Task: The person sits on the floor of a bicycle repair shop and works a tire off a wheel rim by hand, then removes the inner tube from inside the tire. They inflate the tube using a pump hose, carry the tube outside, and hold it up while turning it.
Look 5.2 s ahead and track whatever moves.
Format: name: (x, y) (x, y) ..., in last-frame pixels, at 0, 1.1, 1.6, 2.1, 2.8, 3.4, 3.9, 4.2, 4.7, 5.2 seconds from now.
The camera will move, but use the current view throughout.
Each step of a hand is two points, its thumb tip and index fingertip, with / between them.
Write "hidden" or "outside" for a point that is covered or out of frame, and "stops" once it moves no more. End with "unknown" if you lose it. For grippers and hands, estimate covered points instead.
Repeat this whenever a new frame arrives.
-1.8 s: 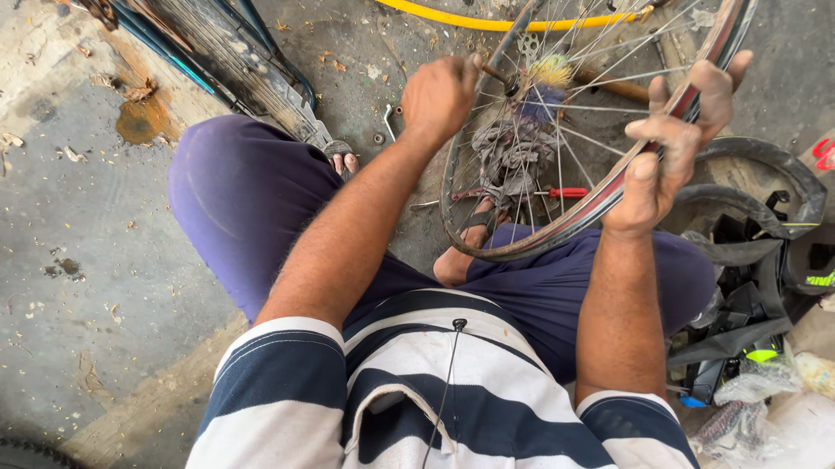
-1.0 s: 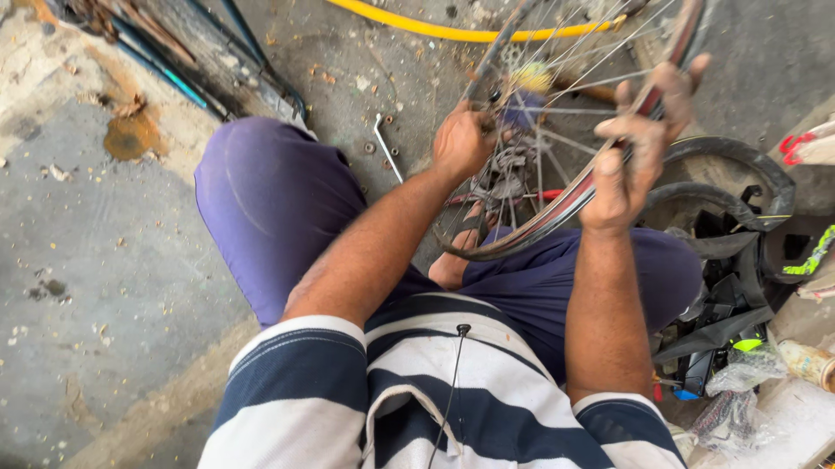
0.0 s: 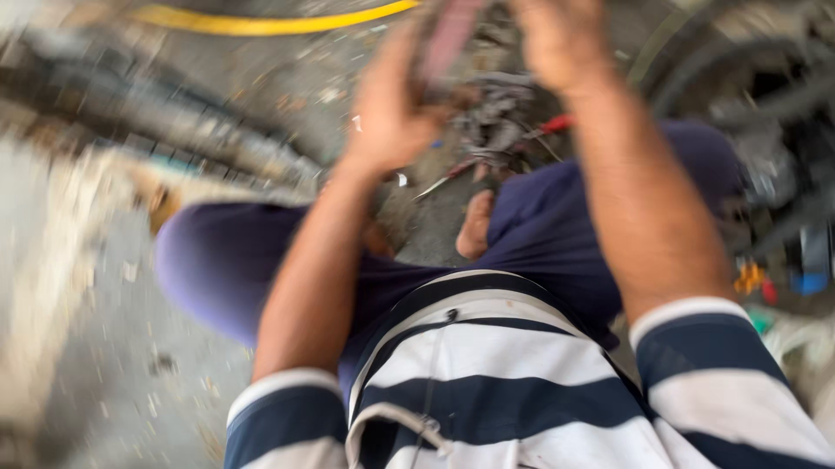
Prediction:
spoked bicycle wheel rim: (450, 39) outside outside stops
black inner tube with yellow stripe: (705, 52) (705, 52) (705, 52) (796, 26) outside outside (443, 32) (443, 46) (434, 33) outside
left hand: (465, 97)/(424, 13) (344, 37)/(357, 49) (398, 92)/(389, 89) (441, 72)/(421, 57) (483, 10)/outside (379, 17)/outside (404, 35)/(372, 7) (352, 14)/(338, 18) outside (372, 12)/(374, 32)

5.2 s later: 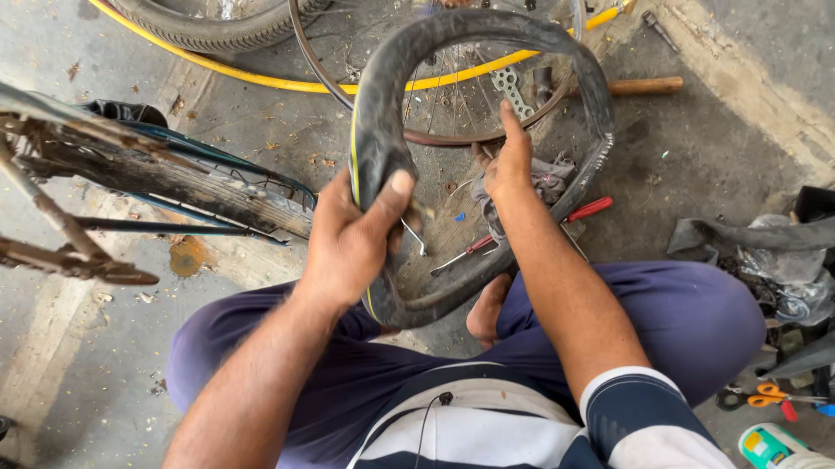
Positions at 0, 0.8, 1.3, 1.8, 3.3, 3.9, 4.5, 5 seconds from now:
black inner tube with yellow stripe: (470, 150) (429, 117) (465, 171) (491, 194) (450, 240) (457, 225) (464, 208) (483, 284)
yellow air hose: (313, 87) (307, 73) (332, 154) (409, 170) (410, 234) (329, 246) (308, 312) outside
left hand: (404, 178)/(405, 186) (413, 155)/(413, 165) (439, 141)/(426, 127) (348, 128)/(341, 90) (419, 194)/(407, 187) (452, 216)/(419, 203) (499, 244)/(452, 160) (520, 360)/(532, 288)
right hand: (508, 97)/(498, 102) (433, 94)/(444, 56) (445, 162)/(445, 147) (630, 185)/(634, 161) (585, 174)/(561, 153) (620, 167)/(567, 187) (682, 231)/(671, 197) outside

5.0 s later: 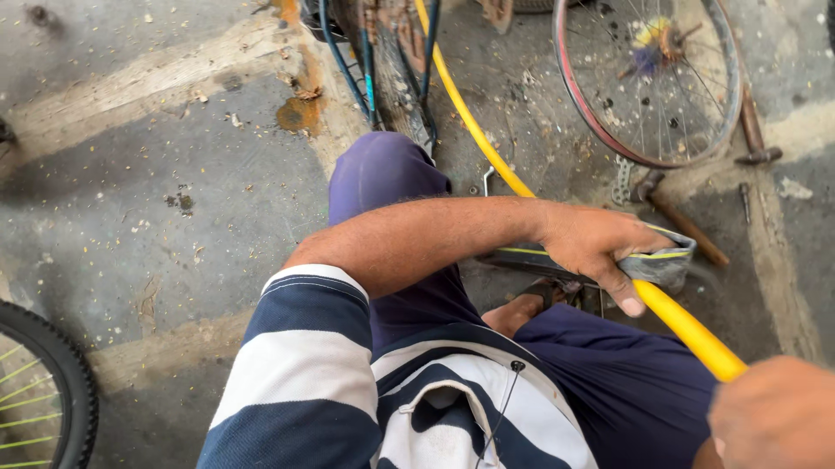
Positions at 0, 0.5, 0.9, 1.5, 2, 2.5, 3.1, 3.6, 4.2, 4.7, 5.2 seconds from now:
black inner tube with yellow stripe: (607, 258) (583, 196) (590, 204) (549, 210) (546, 215) (544, 208) (576, 170) (655, 178) (604, 151) (611, 146) (623, 146)
yellow air hose: (519, 189) (535, 115) (562, 109) (606, 111) (668, 150) (665, 122) (677, 184) (690, 299) (714, 169) (672, 149) (671, 153)
left hand: (628, 316)/(654, 275) (599, 173)/(591, 143) (556, 192)/(543, 159) (496, 143)/(487, 127) (520, 162)/(503, 143) (532, 164)/(506, 154) (534, 186)/(489, 158) (606, 266)/(569, 162) (558, 191)/(532, 154) (553, 184)/(538, 147) (563, 183)/(552, 144)
right hand: (731, 420)/(700, 388) (536, 253)/(539, 248) (501, 297)/(486, 265) (477, 210)/(474, 190) (558, 135)/(531, 146) (560, 143)/(532, 152) (561, 157)/(528, 167) (577, 159)/(549, 165) (588, 147)/(558, 149) (571, 150)/(543, 139) (576, 150)/(549, 138)

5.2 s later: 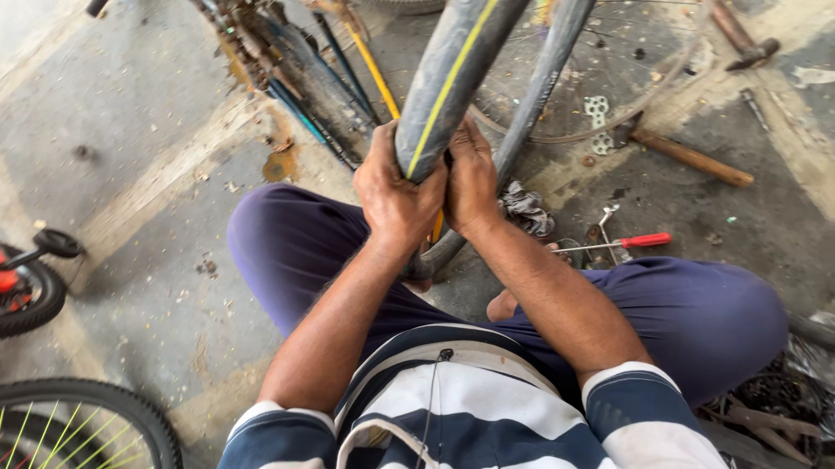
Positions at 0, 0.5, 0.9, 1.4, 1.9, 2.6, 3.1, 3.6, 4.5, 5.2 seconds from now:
black inner tube with yellow stripe: (476, 98) (513, 108) (591, 151) outside outside (729, 124) (646, 151) (610, 154) (597, 152) (614, 233)
yellow air hose: (385, 94) (504, 145) (344, 74) stops
left hand: (437, 151)/(407, 119) (488, 175)/(447, 113) (460, 146)/(426, 64) (409, 59)/outside (492, 18)/outside (535, 105)/(555, 24) (561, 158)/(607, 79) (608, 188)/(664, 89) (571, 164)/(548, 84) (559, 301)/(568, 233)
right hand: (457, 116)/(432, 113) (622, 87)/(596, 98) (618, 118)/(643, 118) outside outside outside (776, 193)/(824, 124) (689, 185)/(737, 146) (703, 191)/(755, 145) (753, 267)/outside

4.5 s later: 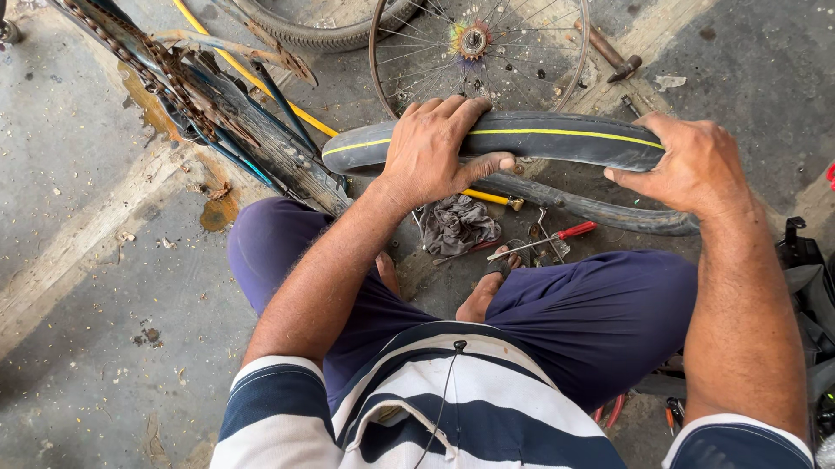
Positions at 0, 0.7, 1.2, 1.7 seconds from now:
black inner tube with yellow stripe: (528, 156) (557, 217) (594, 226) (530, 146)
left hand: (513, 168)/(482, 106) (528, 279)/(526, 222) (555, 295)/(524, 225) (495, 178)/(450, 141)
right hand: (610, 176)/(637, 137) (656, 226)/(711, 215) unknown

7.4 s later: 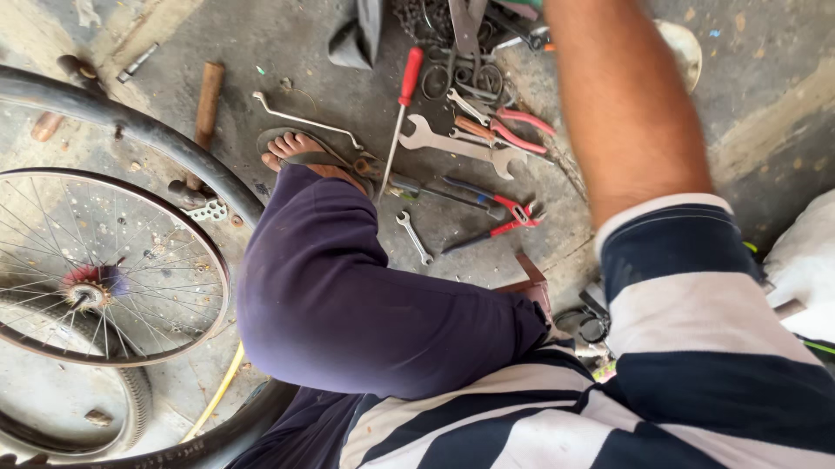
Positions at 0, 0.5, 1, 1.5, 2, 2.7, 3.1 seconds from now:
black inner tube with yellow stripe: hidden hidden (125, 315) (94, 342) outside outside outside
right hand: (428, 2)/outside (453, 120)/(460, 115) (452, 110)/(458, 108) (387, 93)/(391, 81) outside outside outside

